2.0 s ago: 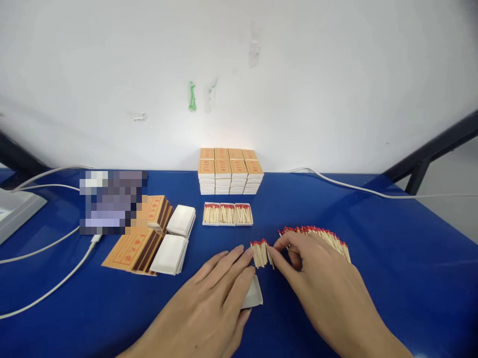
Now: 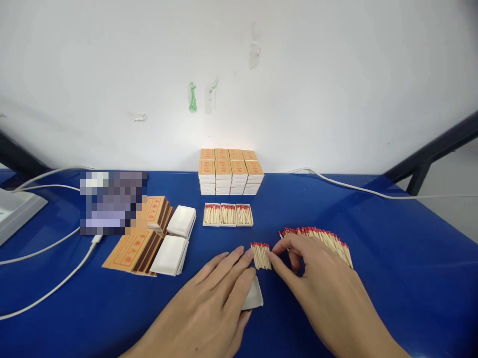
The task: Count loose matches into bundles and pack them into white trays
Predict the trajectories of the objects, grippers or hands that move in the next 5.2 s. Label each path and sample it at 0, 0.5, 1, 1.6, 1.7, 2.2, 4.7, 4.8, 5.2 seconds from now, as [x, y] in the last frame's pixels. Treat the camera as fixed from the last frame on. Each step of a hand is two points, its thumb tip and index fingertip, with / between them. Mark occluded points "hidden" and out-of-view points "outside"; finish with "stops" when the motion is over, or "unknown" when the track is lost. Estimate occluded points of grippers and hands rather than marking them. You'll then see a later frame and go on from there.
red-tipped wooden match: [284, 240] [284, 240] [284, 240] [284, 240] [278, 241] [274, 253] hidden hidden hidden
left hand: [239, 299]/[258, 263] [238, 295]/[260, 266] [238, 311]/[269, 279] [237, 295]/[257, 267] stops

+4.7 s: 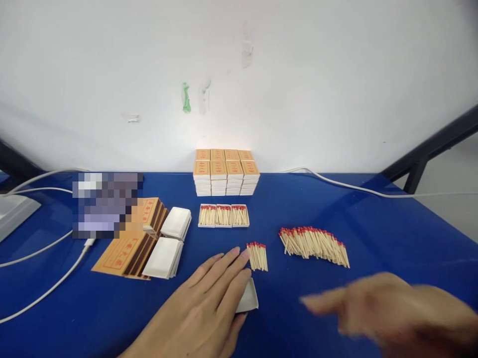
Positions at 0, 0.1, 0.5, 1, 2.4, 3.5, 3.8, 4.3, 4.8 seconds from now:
red-tipped wooden match: [284, 243] [284, 243] [284, 243] [275, 240] [264, 257] [264, 257] hidden hidden hidden
red-tipped wooden match: hidden hidden hidden hidden [278, 245] [278, 245] [278, 245] [277, 248] [276, 258]

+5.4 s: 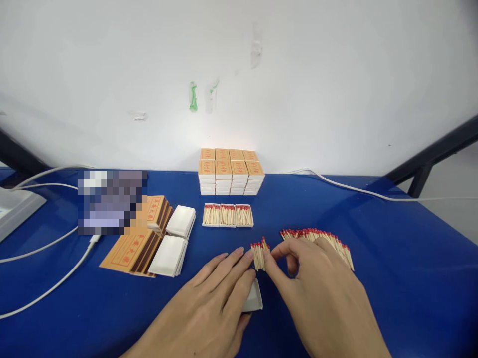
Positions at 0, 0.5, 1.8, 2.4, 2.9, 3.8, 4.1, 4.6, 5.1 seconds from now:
red-tipped wooden match: hidden hidden [286, 244] [282, 246] [279, 244] [278, 242] [278, 241] [278, 242] [263, 253]
right hand: [269, 245]/[276, 267] [271, 249]/[282, 274] [295, 253]/[300, 263] [298, 258]/[298, 264] [286, 244]/[289, 244] [288, 240]/[289, 253] [285, 238]/[288, 248] [287, 241]/[286, 250] [270, 246]/[276, 269]

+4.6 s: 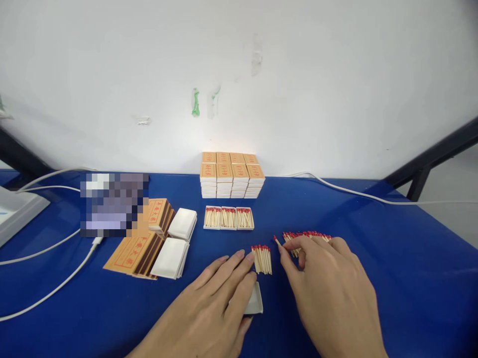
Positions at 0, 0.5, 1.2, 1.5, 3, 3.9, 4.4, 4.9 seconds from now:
red-tipped wooden match: [279, 245] [263, 256] [261, 257] [261, 258] hidden hidden hidden hidden
red-tipped wooden match: hidden hidden hidden hidden hidden [286, 244] [282, 245] [277, 252]
right hand: [287, 244]/[286, 252] [270, 249]/[276, 272] [267, 249]/[274, 272] [267, 247]/[274, 271] [271, 250]/[281, 267] [292, 250]/[291, 245] [292, 249]/[289, 250] [287, 250]/[287, 260]

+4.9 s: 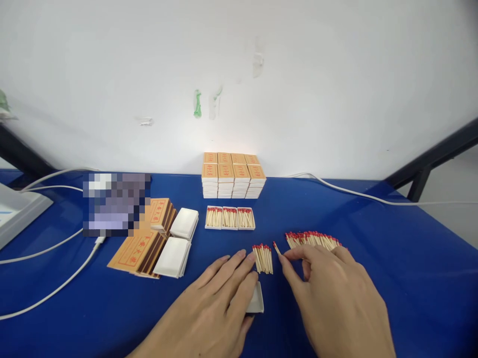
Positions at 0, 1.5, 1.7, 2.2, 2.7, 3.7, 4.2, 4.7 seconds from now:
red-tipped wooden match: [279, 252] [266, 257] [262, 256] hidden hidden hidden hidden hidden
red-tipped wooden match: hidden hidden hidden [289, 243] [288, 244] [264, 250] [265, 257] hidden
right hand: [288, 250]/[289, 260] [270, 251]/[278, 271] [265, 251]/[276, 275] [295, 244]/[296, 247] [297, 251]/[292, 250] [267, 253]/[276, 276] [272, 258]/[278, 278] [298, 258]/[298, 260]

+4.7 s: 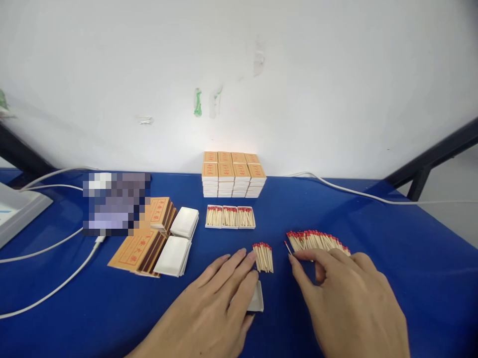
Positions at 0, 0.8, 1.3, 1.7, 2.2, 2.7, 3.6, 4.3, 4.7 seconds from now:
red-tipped wooden match: [289, 250] [270, 256] [271, 257] [271, 257] hidden hidden hidden hidden hidden
red-tipped wooden match: hidden hidden hidden hidden [293, 242] [290, 239] [266, 253] [269, 255] [275, 257]
left hand: [254, 308]/[261, 267] [247, 300]/[260, 264] [251, 303]/[260, 266] [252, 304]/[261, 266] [253, 305]/[261, 268] [252, 306]/[259, 269] [248, 301]/[261, 265] [249, 302]/[260, 266] [253, 305]/[261, 267]
right hand: [298, 256]/[298, 259] [277, 255]/[281, 279] [278, 268]/[283, 268] [274, 265]/[281, 266] [301, 250]/[300, 242] [301, 245]/[297, 245] [267, 251]/[279, 276] [267, 249]/[280, 272] [279, 247]/[286, 263]

